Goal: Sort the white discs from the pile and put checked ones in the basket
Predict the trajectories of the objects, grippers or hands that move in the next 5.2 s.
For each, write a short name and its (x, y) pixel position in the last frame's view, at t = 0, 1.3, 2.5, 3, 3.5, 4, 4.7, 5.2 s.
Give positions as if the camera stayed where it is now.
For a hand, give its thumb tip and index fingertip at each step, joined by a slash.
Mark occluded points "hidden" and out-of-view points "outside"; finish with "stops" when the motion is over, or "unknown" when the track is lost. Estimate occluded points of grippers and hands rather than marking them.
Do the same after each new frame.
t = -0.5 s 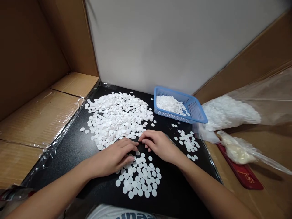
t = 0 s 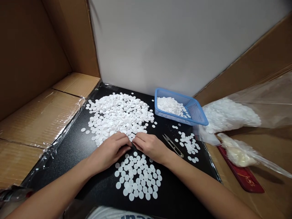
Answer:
left hand: (129, 147)/(131, 149) (129, 148)/(128, 150) (126, 143)/(126, 148) (128, 142)/(129, 148) (126, 140)/(131, 137) (125, 142)/(128, 144) (131, 153)/(129, 155) (114, 128)/(118, 128)
right hand: (133, 142)/(135, 146) (143, 148)/(144, 153) (132, 140)/(135, 144) (134, 136)/(134, 136) (135, 149)/(135, 151) (144, 142)/(144, 145) (137, 138)/(136, 139) (145, 143)/(144, 145)

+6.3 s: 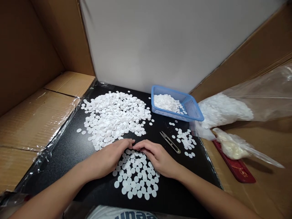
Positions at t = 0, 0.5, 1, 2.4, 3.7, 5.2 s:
left hand: (116, 157)/(135, 147) (126, 165)/(146, 166) (116, 141)/(121, 143) (109, 127)/(116, 125) (128, 149)/(137, 142) (134, 163)/(144, 160)
right hand: (144, 148)/(133, 150) (137, 132)/(136, 136) (139, 144)/(137, 148) (141, 145)/(137, 146) (140, 137)/(139, 140) (136, 131)/(132, 132)

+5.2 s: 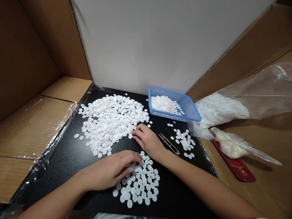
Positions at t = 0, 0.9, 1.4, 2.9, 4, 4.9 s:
left hand: (133, 168)/(143, 164) (124, 148)/(131, 148) (127, 151)/(133, 149) (133, 147)/(135, 150) (123, 141)/(130, 136) (126, 144)/(125, 150)
right hand: (135, 135)/(131, 135) (141, 142)/(139, 145) (142, 145)/(139, 146) (149, 143)/(149, 147) (146, 137)/(143, 139) (142, 145)/(143, 149)

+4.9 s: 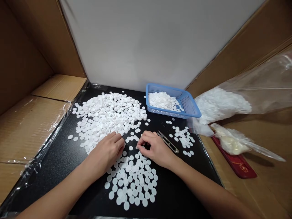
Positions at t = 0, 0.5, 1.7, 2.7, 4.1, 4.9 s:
left hand: (123, 144)/(121, 151) (127, 136)/(128, 143) (123, 144)/(124, 148) (125, 140)/(128, 146) (112, 125)/(117, 124) (128, 171)/(138, 157)
right hand: (139, 145)/(140, 149) (138, 140)/(140, 143) (136, 136)/(136, 137) (134, 136)/(135, 137) (147, 134)/(140, 132) (138, 174)/(133, 148)

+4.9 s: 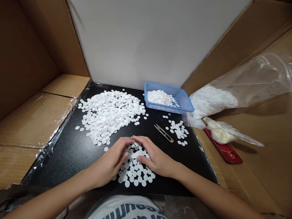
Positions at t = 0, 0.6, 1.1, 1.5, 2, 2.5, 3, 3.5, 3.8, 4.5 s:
bunch of white discs: (134, 165) (134, 161) (135, 152) (132, 155) (132, 150) (141, 130) (151, 110) (160, 91) (156, 98) hidden
left hand: (128, 153)/(136, 142) (136, 187)/(134, 143) (127, 152)/(131, 136) (134, 159)/(135, 136) (128, 144)/(128, 130) (128, 133)/(133, 132) (128, 132)/(133, 136) (139, 144)/(145, 143) (136, 157)/(144, 150) (123, 153)/(130, 156)
right hand: (136, 156)/(132, 136) (133, 188)/(134, 141) (136, 170)/(137, 135) (131, 154)/(124, 137) (126, 177)/(127, 136) (119, 157)/(116, 141) (117, 151)/(120, 148) (154, 87)/(152, 97) (158, 88)/(159, 91) (139, 125)/(137, 129)

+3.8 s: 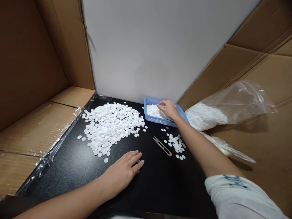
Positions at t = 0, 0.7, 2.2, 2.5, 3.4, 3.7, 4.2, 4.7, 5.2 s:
left hand: (137, 170)/(144, 163) (124, 165)/(131, 169) (158, 106)/(157, 105) (118, 135)/(122, 127) (122, 201)/(127, 163) (119, 178)/(119, 147) (123, 164)/(126, 149) (123, 163)/(121, 164) (121, 163)/(120, 168)
right hand: (158, 103)/(159, 106) (140, 137)/(139, 140) (163, 133)/(160, 135) (135, 151)/(129, 142) (130, 175)/(122, 158) (138, 166)/(135, 146) (135, 153)/(131, 153) (125, 163)/(126, 163) (126, 162)/(126, 161)

